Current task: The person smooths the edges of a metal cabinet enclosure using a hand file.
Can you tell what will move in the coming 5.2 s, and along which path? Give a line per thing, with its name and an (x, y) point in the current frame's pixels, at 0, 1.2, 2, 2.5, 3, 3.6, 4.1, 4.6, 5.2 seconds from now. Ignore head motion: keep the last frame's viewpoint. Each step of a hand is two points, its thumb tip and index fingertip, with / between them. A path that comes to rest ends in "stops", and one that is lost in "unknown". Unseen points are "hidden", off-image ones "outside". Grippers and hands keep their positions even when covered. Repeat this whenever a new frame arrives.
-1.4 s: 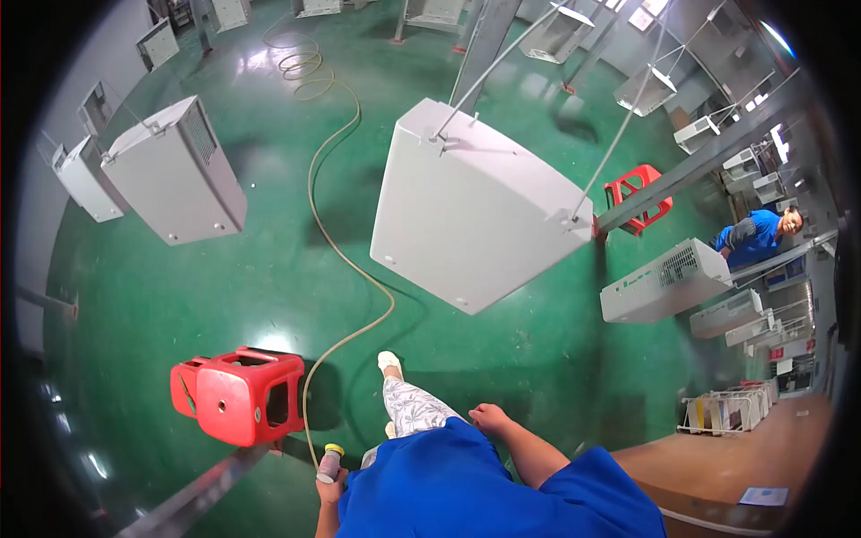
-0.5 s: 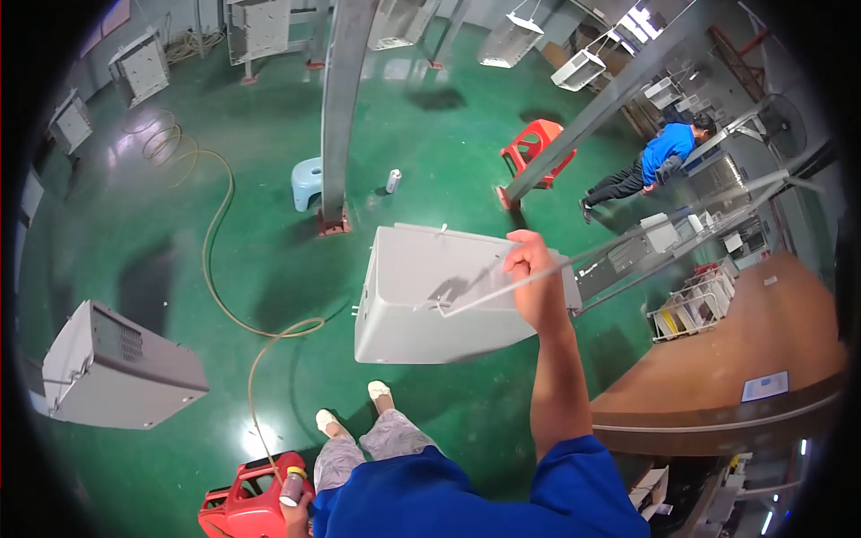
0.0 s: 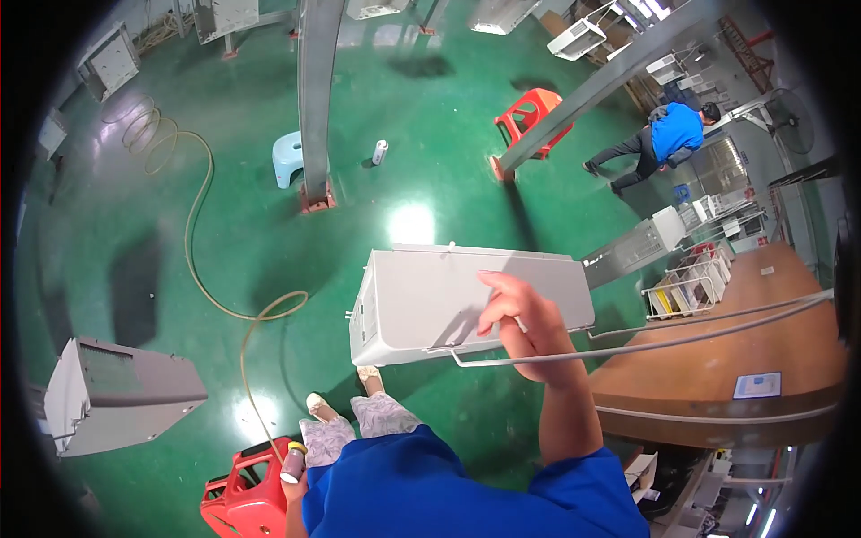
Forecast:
pink pneumatic sander with yellow pad and air hose: (293, 463) (278, 454) (287, 494) (259, 487) (204, 478) (180, 447) (186, 433) (173, 476) (153, 476)
left hand: (306, 471)/(296, 464) (289, 465)/(279, 452) (293, 501)/(283, 493) (270, 491)/(257, 485) (209, 484)/(200, 477) (182, 454)/(179, 447) (193, 439)/(187, 428) (170, 475)/(169, 470) (159, 473)/(157, 467)
right hand: (509, 318)/(490, 272) (480, 390)/(486, 385) (362, 391)/(362, 391) (395, 413)/(396, 412) (319, 434)/(324, 434) (245, 453)/(253, 451) (217, 438)/(210, 419) (210, 473)/(219, 467) (167, 471)/(172, 465)

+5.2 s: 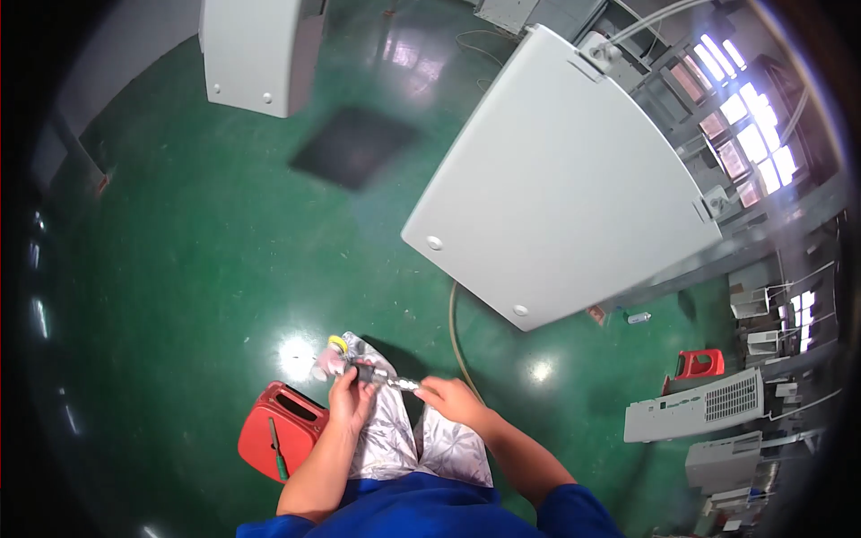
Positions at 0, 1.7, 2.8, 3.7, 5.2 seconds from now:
pink pneumatic sander with yellow pad and air hose: (342, 363) (296, 292) hidden hidden hidden
left hand: (352, 369)/(358, 361) (324, 321)/(316, 321) (335, 325)/(334, 325) (399, 355)/(396, 329) (360, 350)/(365, 338)
right hand: (417, 394)/(423, 392) (471, 418)/(496, 394) (455, 419)/(468, 398) (479, 453)/(502, 440) (468, 408)/(494, 400)

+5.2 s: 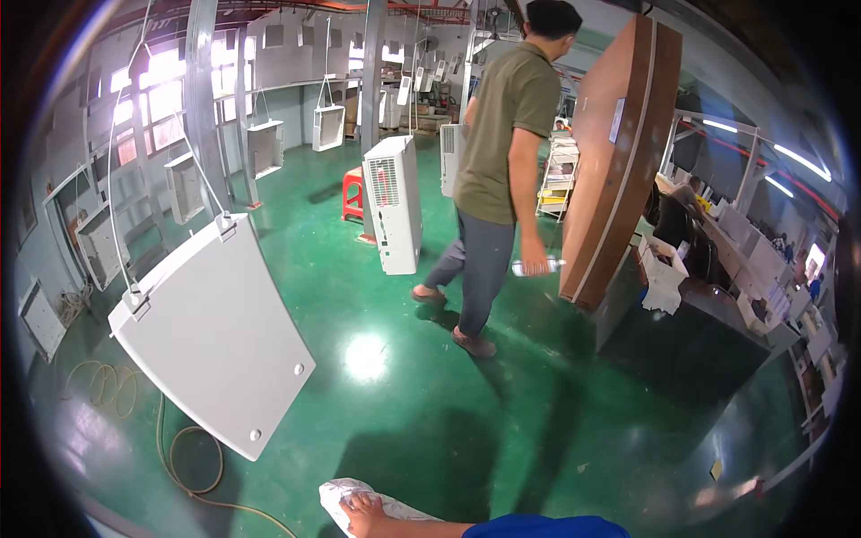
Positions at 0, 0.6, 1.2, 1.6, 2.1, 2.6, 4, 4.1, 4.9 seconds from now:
right hand: (352, 528)/(341, 502) outside/(362, 515) outside/(354, 519) outside/(340, 528) outside/(346, 521) outside/(341, 530) outside/(425, 532) outside/(423, 535) outside

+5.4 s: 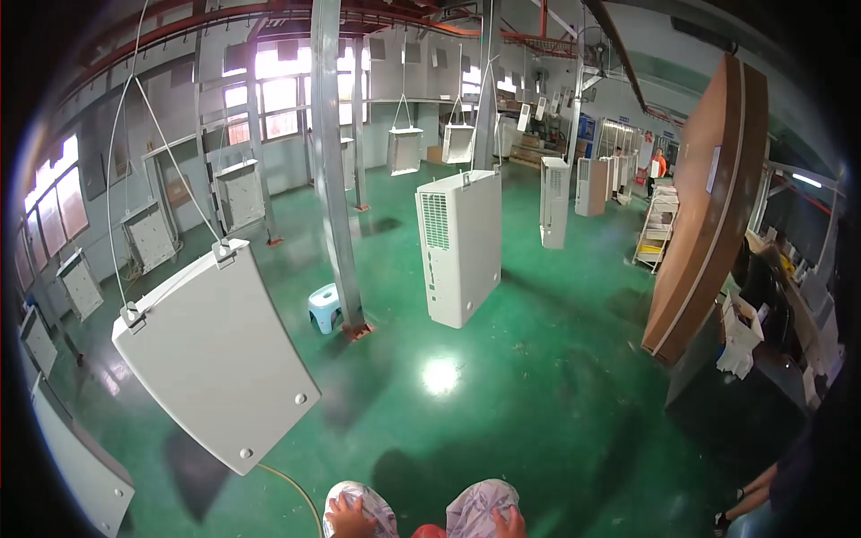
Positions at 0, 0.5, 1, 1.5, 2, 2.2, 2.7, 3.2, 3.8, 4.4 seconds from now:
left hand: (377, 522)/(359, 499) (372, 521)/(361, 502) (344, 524)/(334, 504) (335, 515)/(328, 498) (340, 515)/(316, 488) (338, 515)/(316, 488) (343, 520)/(323, 494) (359, 529)/(353, 511) outside/(344, 523) outside
right hand: (476, 537)/(497, 509) outside/(482, 521) outside outside outside outside outside outside outside outside

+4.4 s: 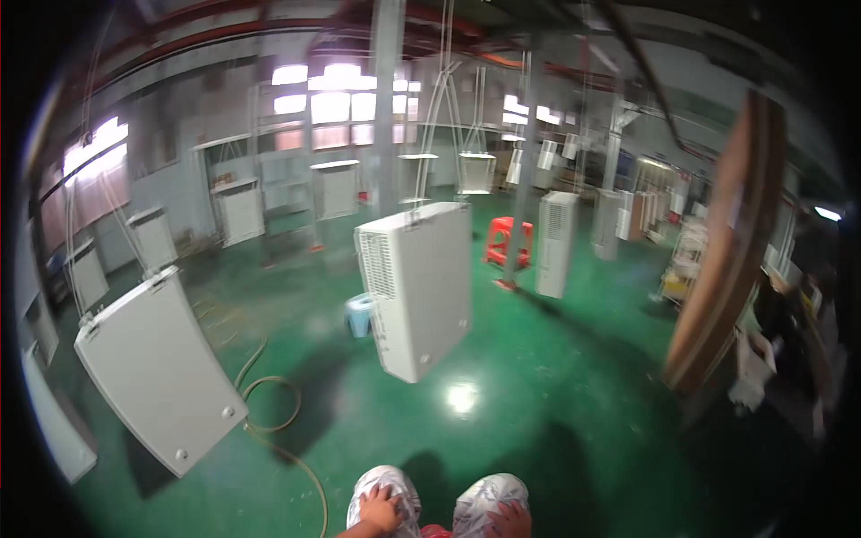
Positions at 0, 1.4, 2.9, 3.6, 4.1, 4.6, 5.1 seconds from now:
left hand: (401, 515)/(400, 499) (375, 508)/(375, 492) (375, 511)/(375, 498) (376, 506)/(374, 492) (386, 511)/(386, 498) stops
right hand: (489, 526)/(492, 513) (464, 532)/(469, 517) (463, 536)/(466, 522) (460, 530)/(475, 508) (473, 533)/(485, 513) stops

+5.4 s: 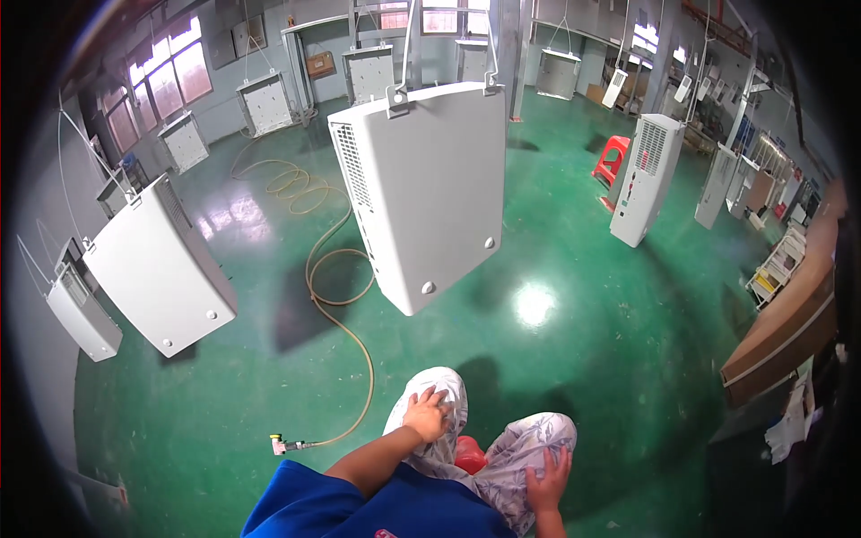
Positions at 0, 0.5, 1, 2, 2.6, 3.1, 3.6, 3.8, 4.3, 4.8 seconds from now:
left hand: (447, 424)/(450, 408) (441, 421)/(445, 404) (442, 426)/(446, 410) (400, 441)/(404, 423) (389, 441)/(397, 422) (377, 437)/(387, 420) (344, 416)/(348, 400) (349, 414)/(352, 400) (346, 412)/(347, 399) (342, 412)/(343, 398)
right hand: (528, 471)/(546, 453) (533, 467)/(549, 450) (534, 462)/(550, 444) (507, 481)/(522, 462) (475, 485)/(497, 467) (461, 495)/(483, 479) (420, 481)/(437, 468) (421, 482)/(438, 470) (418, 480)/(435, 467) (412, 479)/(429, 466)

